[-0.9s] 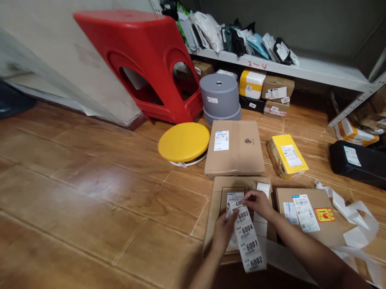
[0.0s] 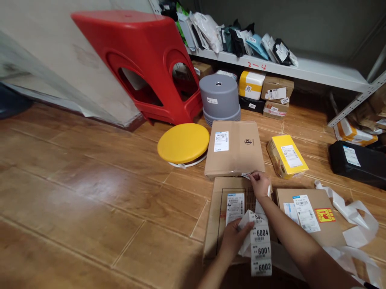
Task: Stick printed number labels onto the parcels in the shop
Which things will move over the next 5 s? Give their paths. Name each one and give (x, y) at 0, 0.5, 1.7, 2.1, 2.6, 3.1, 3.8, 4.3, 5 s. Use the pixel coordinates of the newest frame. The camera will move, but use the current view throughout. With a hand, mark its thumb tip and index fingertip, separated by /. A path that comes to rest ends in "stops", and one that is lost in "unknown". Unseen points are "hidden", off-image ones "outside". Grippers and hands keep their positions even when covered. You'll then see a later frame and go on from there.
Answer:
strip of number labels: (259, 241) (259, 242) outside outside (347, 288) (343, 279) outside outside outside
number label 6003: (258, 218) (258, 220) (320, 284) (329, 261) (334, 255) (335, 255) (341, 210) (339, 200) hidden
left hand: (255, 222)/(254, 227) (256, 224)/(254, 229) outside (333, 267)/(324, 271) (338, 254)/(330, 258) (334, 246)/(325, 259) outside (322, 280)/(314, 280) (300, 270)/(292, 263)
right hand: (249, 173)/(251, 177) (247, 173)/(252, 176) (310, 266)/(304, 265) (332, 271)/(318, 254) (342, 258)/(326, 247) (345, 255)/(331, 249) (341, 213)/(344, 210) (337, 198)/(339, 196) (291, 263)/(291, 260)

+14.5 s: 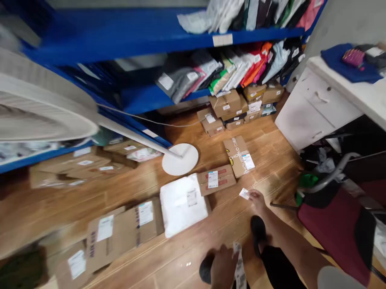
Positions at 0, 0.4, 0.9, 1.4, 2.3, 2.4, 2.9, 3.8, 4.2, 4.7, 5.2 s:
strip of number labels: hidden (227, 212) (223, 210) (226, 211) (227, 202) (228, 201) (230, 196) (198, 235) (196, 235) (203, 246) (202, 246)
white number label: (244, 193) (246, 176) (242, 175) stops
number label 6002: hidden hidden (223, 206) (226, 201) (239, 183) (238, 182) (238, 179) hidden hidden hidden hidden
number label 6004: hidden hidden hidden (226, 208) hidden hidden hidden (196, 234) (194, 231) (203, 242) (199, 241)
number label 6005: hidden hidden hidden (227, 215) hidden hidden hidden (200, 239) (197, 238) (203, 252) (202, 246)
right hand: (246, 192)/(249, 196) (247, 175)/(249, 177) (226, 208)/(225, 201) (227, 199)/(229, 197) (239, 180)/(241, 185) (239, 176)/(241, 182) (234, 175)/(237, 176) (222, 200)/(221, 196) (195, 231)/(196, 226) (202, 243)/(208, 238) (199, 238)/(202, 238)

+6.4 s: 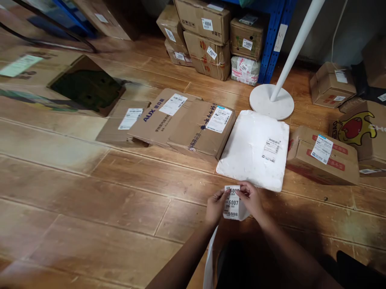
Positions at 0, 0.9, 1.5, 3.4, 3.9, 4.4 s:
strip of number labels: (233, 204) (194, 196) (190, 203) hidden outside outside
number label 6005: (232, 191) (197, 172) (204, 158) hidden hidden hidden
number label 6007: (232, 204) (196, 183) (190, 182) outside (169, 166) hidden
number label 6008: (231, 214) (193, 194) (190, 192) outside outside outside
left hand: (232, 189)/(232, 194) (195, 179)/(197, 183) (188, 186)/(190, 192) unknown
right hand: (236, 191)/(236, 186) (202, 169)/(202, 170) (203, 156)/(202, 160) outside (174, 157)/(173, 163) (167, 148)/(163, 153)

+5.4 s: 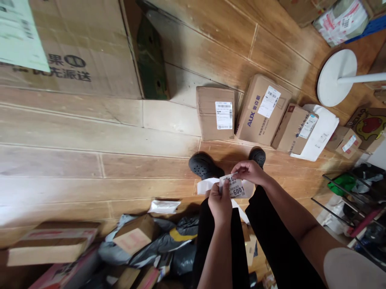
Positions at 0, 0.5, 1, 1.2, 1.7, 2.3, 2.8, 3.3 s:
strip of number labels: (235, 189) (231, 188) (218, 181) (215, 179) (183, 229) (98, 284) (72, 246) (66, 208)
number label 6008: (230, 180) (220, 150) (230, 145) hidden hidden hidden hidden hidden
left hand: (226, 180)/(226, 187) (227, 184)/(226, 190) (218, 180)/(218, 186) (210, 180)/(212, 184) (130, 246)/(176, 213) outside/(115, 246) (49, 212)/(79, 223) (25, 184)/(80, 202)
right hand: (230, 179)/(231, 175) (222, 146)/(223, 149) (213, 140)/(211, 144) (224, 139)/(212, 150) (167, 241)/(186, 186) outside/(122, 226) (76, 214)/(101, 202) (12, 198)/(90, 178)

